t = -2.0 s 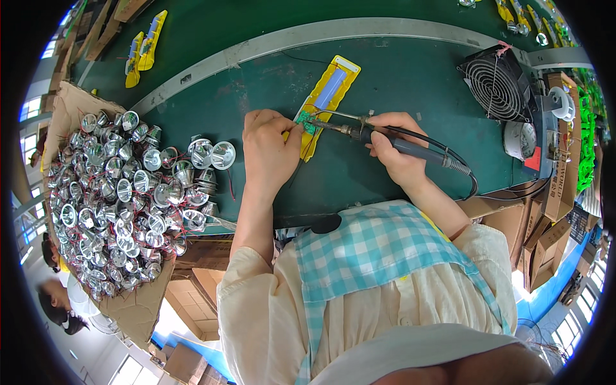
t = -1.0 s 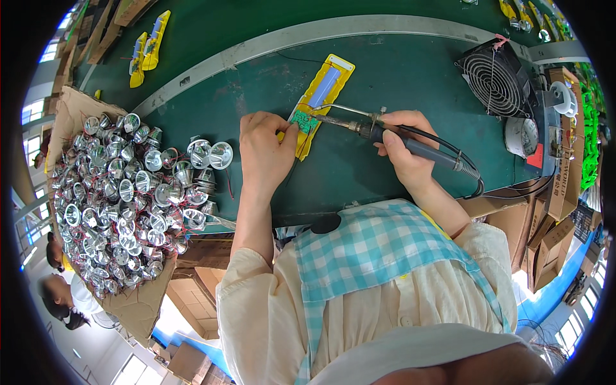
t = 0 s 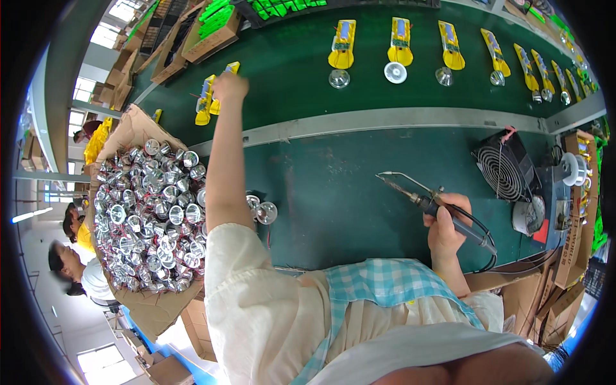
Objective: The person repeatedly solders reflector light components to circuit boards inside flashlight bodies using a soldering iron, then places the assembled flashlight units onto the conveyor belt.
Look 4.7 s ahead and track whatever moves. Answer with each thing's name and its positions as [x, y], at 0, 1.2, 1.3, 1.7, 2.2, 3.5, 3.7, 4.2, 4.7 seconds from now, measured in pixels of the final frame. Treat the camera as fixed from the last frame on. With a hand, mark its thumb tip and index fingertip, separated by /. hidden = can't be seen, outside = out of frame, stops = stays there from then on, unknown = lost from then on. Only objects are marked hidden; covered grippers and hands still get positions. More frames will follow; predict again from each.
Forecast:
soldering iron: [439, 211] [434, 211] [433, 209] [432, 209] [414, 224] [401, 218] [400, 218] [396, 214] [400, 213]
yellow flashlight body: [226, 81] [353, 183] stops
silver reflector with wires: hidden [246, 208] [247, 203] [291, 191] hidden hidden hidden hidden hidden
left hand: [246, 81]/[230, 79] [241, 201]/[239, 191] [250, 193]/[252, 188] [301, 191]/[302, 181] [312, 184]/[311, 180] [334, 209]/[332, 206] [333, 208]/[331, 206] stops
right hand: [441, 209]/[445, 198] [441, 206]/[443, 194] [439, 205]/[442, 194] [438, 206]/[441, 194] [419, 222]/[420, 209] [403, 216]/[406, 204] stops

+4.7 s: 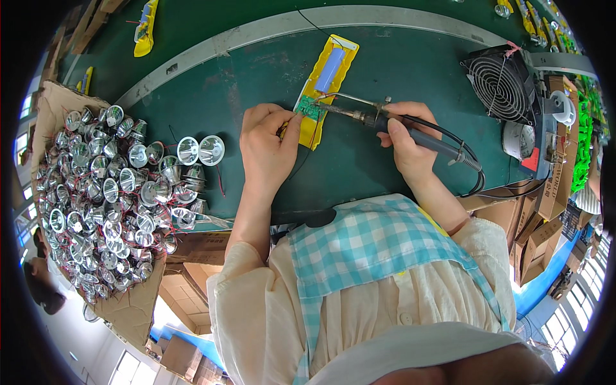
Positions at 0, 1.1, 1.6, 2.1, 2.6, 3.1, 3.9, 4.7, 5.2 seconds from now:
soldering iron: [389, 123] [447, 122] [446, 120] [434, 117] [400, 128] [378, 126] [379, 126] [384, 131] [377, 133]
yellow flashlight body: [145, 27] [152, 18] [273, 62] [311, 98] stops
silver reflector with wires: [188, 150] [188, 150] [188, 150] [188, 150] [216, 136] hidden hidden [265, 156] hidden
left hand: [296, 119]/[295, 118] outside/[162, 1] [263, 96]/[239, 75] [179, 124]/[164, 133] [223, 121]/[219, 121] [285, 125]/[283, 124] [286, 126]/[285, 125] [265, 123]/[259, 119] [289, 131]/[286, 129]
right hand: [388, 125]/[390, 110] [455, 120]/[456, 107] [459, 117]/[457, 103] [445, 113]/[444, 101] [408, 123]/[405, 106] [378, 127]/[378, 110] [378, 125]/[380, 109] [386, 129]/[385, 114] [378, 133]/[379, 116]

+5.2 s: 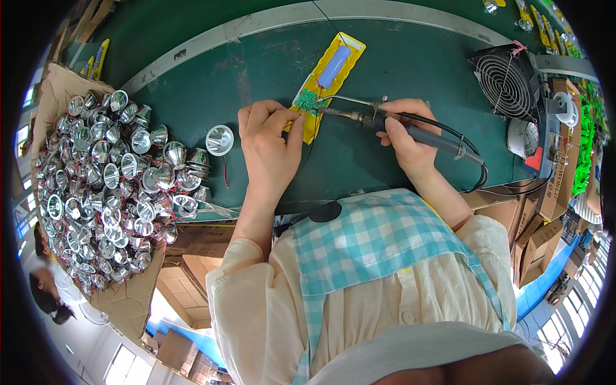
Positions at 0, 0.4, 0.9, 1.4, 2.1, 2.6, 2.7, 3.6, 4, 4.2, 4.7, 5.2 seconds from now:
soldering iron: [388, 124] [394, 126] [409, 117] [437, 110] [429, 98] [434, 98] [433, 99] [429, 96] [431, 97] [430, 96] [429, 96] [434, 93]
yellow flashlight body: [322, 87] [322, 87] [325, 85] outside outside stops
left hand: [299, 120]/[296, 117] [299, 120]/[297, 117] [314, 125]/[287, 105] outside unknown
right hand: [388, 124]/[390, 108] [393, 125]/[395, 110] [410, 116]/[411, 102] [442, 108]/[445, 98] [435, 96]/[438, 88] [437, 94]/[439, 87] [436, 94]/[438, 87] [436, 94]/[438, 86] [435, 94]/[438, 86] [435, 94]/[438, 85] [438, 94]/[439, 85] [442, 92]/[441, 82]

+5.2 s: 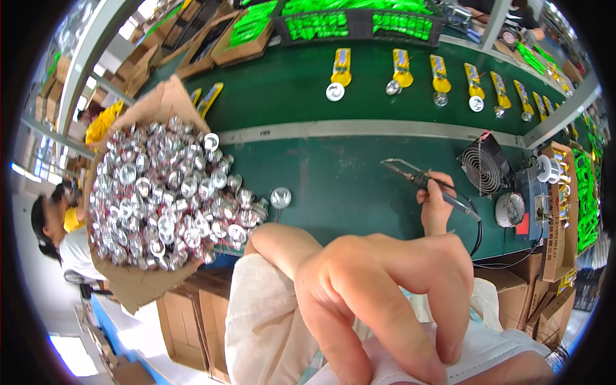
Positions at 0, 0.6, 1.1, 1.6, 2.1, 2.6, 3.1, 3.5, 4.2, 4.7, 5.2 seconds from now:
soldering iron: [427, 184] [429, 181] [429, 182] [428, 183] [433, 184] [435, 185] [438, 188] [437, 185] [432, 187] [429, 185] [381, 197]
yellow flashlight body: [209, 99] [209, 99] [209, 99] [209, 99] [209, 99] [209, 99] [220, 96] [254, 101] [339, 178] stops
silver reflector with wires: [280, 197] [280, 197] [257, 184] stops
silver reflector with wires: hidden hidden hidden hidden hidden hidden hidden hidden hidden [193, 206] [304, 198]
left hand: outside/[419, 374] [288, 224]/[274, 203] [265, 190]/[265, 181] [312, 210]/[303, 191] [329, 210]/[320, 191] [295, 184]/[288, 159] [214, 111]/[206, 111] [252, 118]/[236, 113] [235, 196]/[217, 195] [201, 198]/[198, 198] [298, 187]/[296, 183]
right hand: [432, 182]/[432, 175] [437, 179]/[435, 172] [436, 180]/[434, 172] [436, 180]/[434, 172] [440, 179]/[438, 172] [441, 180]/[441, 173] [443, 184]/[444, 178] [445, 183]/[443, 175] [441, 184]/[438, 175] [436, 180]/[433, 172] [384, 194]/[383, 185]

